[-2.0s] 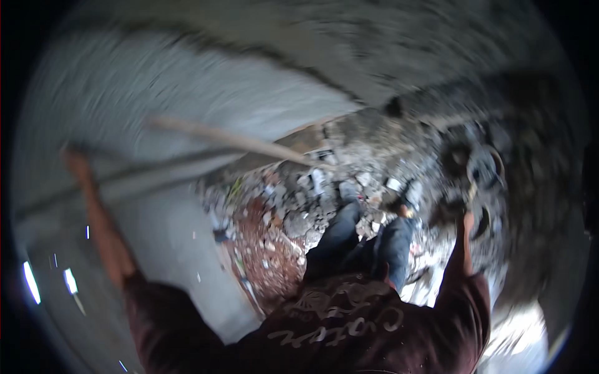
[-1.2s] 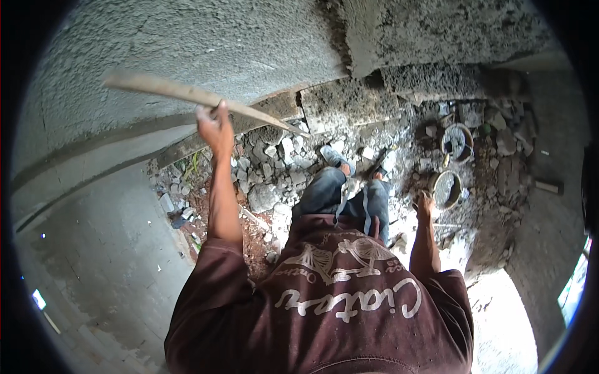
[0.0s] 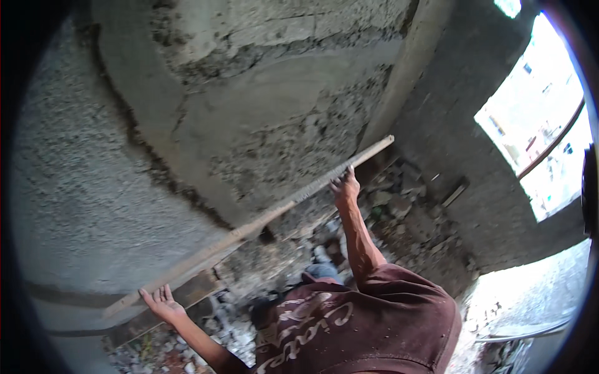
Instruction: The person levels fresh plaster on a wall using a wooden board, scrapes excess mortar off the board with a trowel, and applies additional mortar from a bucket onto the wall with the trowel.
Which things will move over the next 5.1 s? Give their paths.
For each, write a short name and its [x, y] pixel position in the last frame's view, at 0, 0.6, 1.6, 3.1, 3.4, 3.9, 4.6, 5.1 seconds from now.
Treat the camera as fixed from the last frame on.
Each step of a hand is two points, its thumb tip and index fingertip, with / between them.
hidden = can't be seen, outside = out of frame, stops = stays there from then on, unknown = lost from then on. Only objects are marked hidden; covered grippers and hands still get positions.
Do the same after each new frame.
long wooden board: [257, 223] [302, 121] [297, 118] [263, 128] [249, 134] [245, 132] [254, 118] [263, 110]
left hand: [140, 288]/[141, 284] [203, 184]/[201, 186] [220, 157]/[216, 166] [194, 147]/[189, 156] [165, 167]/[165, 173] [162, 159]/[163, 170] [183, 128]/[184, 136] [171, 145]/[167, 156]
right hand: [352, 164]/[341, 166] [382, 73]/[381, 75] [397, 61]/[401, 60] [398, 57]/[394, 62] [385, 63]/[384, 71] [379, 68]/[386, 68] [399, 54]/[397, 58] [392, 54]/[392, 62]

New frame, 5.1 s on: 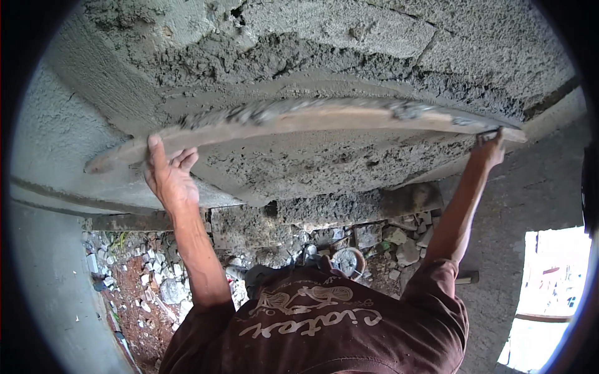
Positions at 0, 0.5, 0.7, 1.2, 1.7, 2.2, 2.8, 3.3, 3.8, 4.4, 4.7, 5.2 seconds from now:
long wooden board: [299, 118] [320, 143] [328, 151] [346, 135] [349, 125] [332, 122] [317, 136] [314, 170] [346, 142] [371, 132] [367, 131] [359, 140]
left hand: [153, 136]/[160, 133] [184, 153]/[185, 152] [192, 160]/[192, 160] [179, 139]/[181, 137] [159, 138]/[163, 134] [150, 143]/[154, 140] [182, 146]/[184, 145] [208, 180]/[203, 185] [200, 155]/[201, 150] [195, 149]/[195, 145] [198, 145]/[196, 141] [194, 158]/[193, 154]
right hand: [502, 126]/[495, 132] [472, 141]/[469, 145] [466, 144]/[462, 147] [481, 135]/[478, 141] [484, 129]/[481, 135] [487, 122]/[483, 129] [483, 135]/[477, 139] [446, 157]/[443, 161] [468, 139]/[466, 142] [490, 131]/[486, 135] [489, 135]/[484, 139] [478, 138]/[475, 142]

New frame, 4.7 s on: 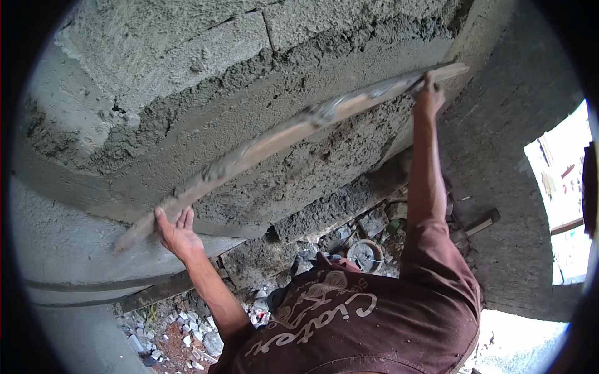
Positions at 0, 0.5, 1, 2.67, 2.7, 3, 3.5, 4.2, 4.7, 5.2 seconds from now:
long wooden board: [288, 133] [290, 144] [275, 134] [253, 122] [244, 128] [235, 136] [251, 129] [240, 111] [238, 89] [261, 164]
left hand: [159, 208]/[161, 204] [166, 219]/[168, 216] [158, 209]/[163, 205] [139, 185]/[142, 183] [133, 196]/[137, 192] [123, 209]/[129, 208] [123, 213]/[126, 210] [123, 184]/[127, 184] [122, 168]/[130, 176] [175, 217]/[178, 220]
right hand: [427, 70]/[427, 77] [416, 79]/[419, 85] [433, 62]/[431, 70] [449, 57]/[446, 67] [441, 60]/[439, 70] [429, 55]/[428, 66] [423, 54]/[427, 65] [447, 45]/[442, 55] [469, 43]/[458, 43] [421, 79]/[421, 83]

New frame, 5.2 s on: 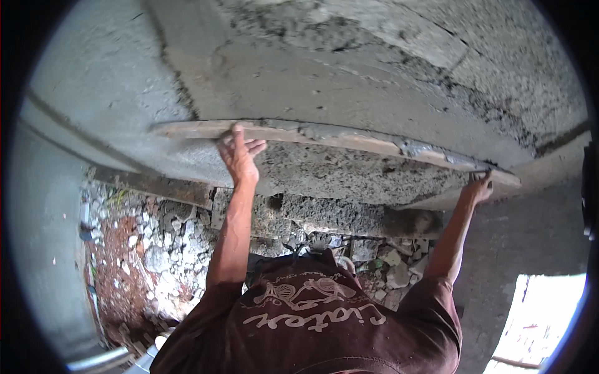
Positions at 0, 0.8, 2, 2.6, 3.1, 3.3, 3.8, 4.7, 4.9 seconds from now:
long wooden board: [346, 138] [435, 62] [289, 170] [322, 158] [327, 166] [315, 167] [327, 177] [311, 179] [299, 176]
steel trowel with wooden handle: hidden hidden [322, 282] [341, 299] [343, 210] [333, 208] [331, 222] [340, 229] [363, 228]
left hand: [241, 124]/[235, 130] [319, 14]/[289, 20] [331, 113]/[295, 60] [320, 127]/[306, 97] [318, 154]/[315, 137] [305, 156]/[299, 129] [314, 154]/[298, 136] [288, 147]/[273, 138] [274, 153]/[272, 127]
right hand: [491, 169]/[488, 172] [553, 164]/[547, 166] [312, 287]/[317, 293] [328, 302]/[324, 301] [308, 262]/[338, 242] [315, 247]/[331, 238] [311, 264]/[333, 250] [325, 238]/[332, 238] [342, 253]/[354, 246]

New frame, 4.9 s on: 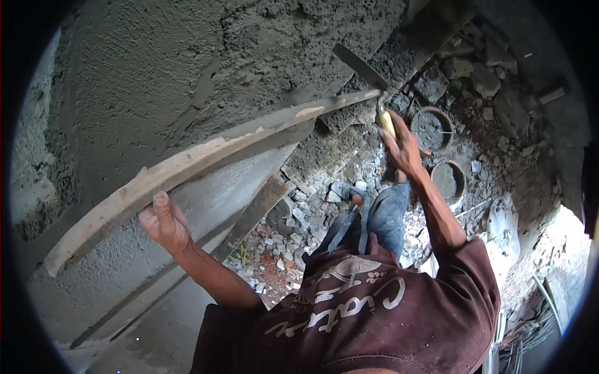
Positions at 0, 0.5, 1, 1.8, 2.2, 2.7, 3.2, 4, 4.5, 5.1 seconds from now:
long wooden board: [215, 151] [216, 140] [224, 139] [213, 149] [231, 147] [235, 138] [204, 205] [228, 221] [233, 234] [233, 234]
steel trowel with wooden handle: [373, 82] [333, 108] [371, 92] [279, 127] [386, 97] [408, 117] [438, 144] [446, 191] [506, 214] [461, 190]
left hand: [157, 192]/[147, 174] [156, 179]/[135, 149] [151, 188]/[133, 148] [158, 202]/[121, 159] [155, 213]/[120, 172] [145, 197]/[119, 155] [123, 275]/[115, 256] [181, 240]/[178, 244] [173, 251]/[167, 257] [102, 232]/[99, 247]
right hand: [382, 131]/[389, 109] [369, 173]/[370, 139] [384, 129]/[385, 112] [374, 204]/[353, 150] [399, 114]/[399, 105] [394, 125]/[403, 118] [438, 159]/[447, 158] [435, 195]/[432, 196] [470, 196]/[478, 198] [440, 190]/[440, 191]

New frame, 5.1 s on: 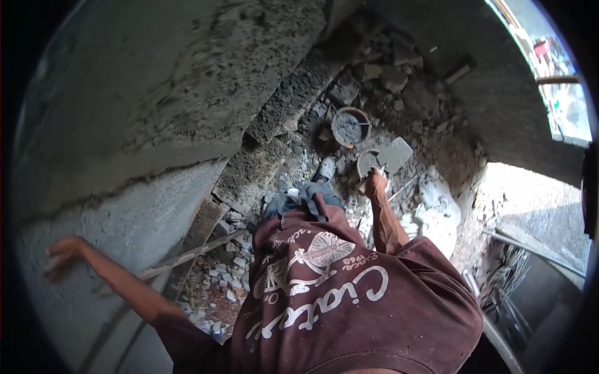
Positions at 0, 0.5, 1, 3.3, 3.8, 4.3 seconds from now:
steel trowel with wooden handle: [390, 160] [375, 175] [374, 121] [302, 181] [323, 172] [313, 163]
orange-rimmed mortar bucket with wire handle: [350, 127] [350, 127] [351, 127] [301, 165] stops
right hand: [372, 165]/[372, 166] [363, 170]/[362, 173] [371, 118]/[366, 118] [292, 190]/[298, 192] [331, 178]/[334, 183] [321, 172]/[320, 170]

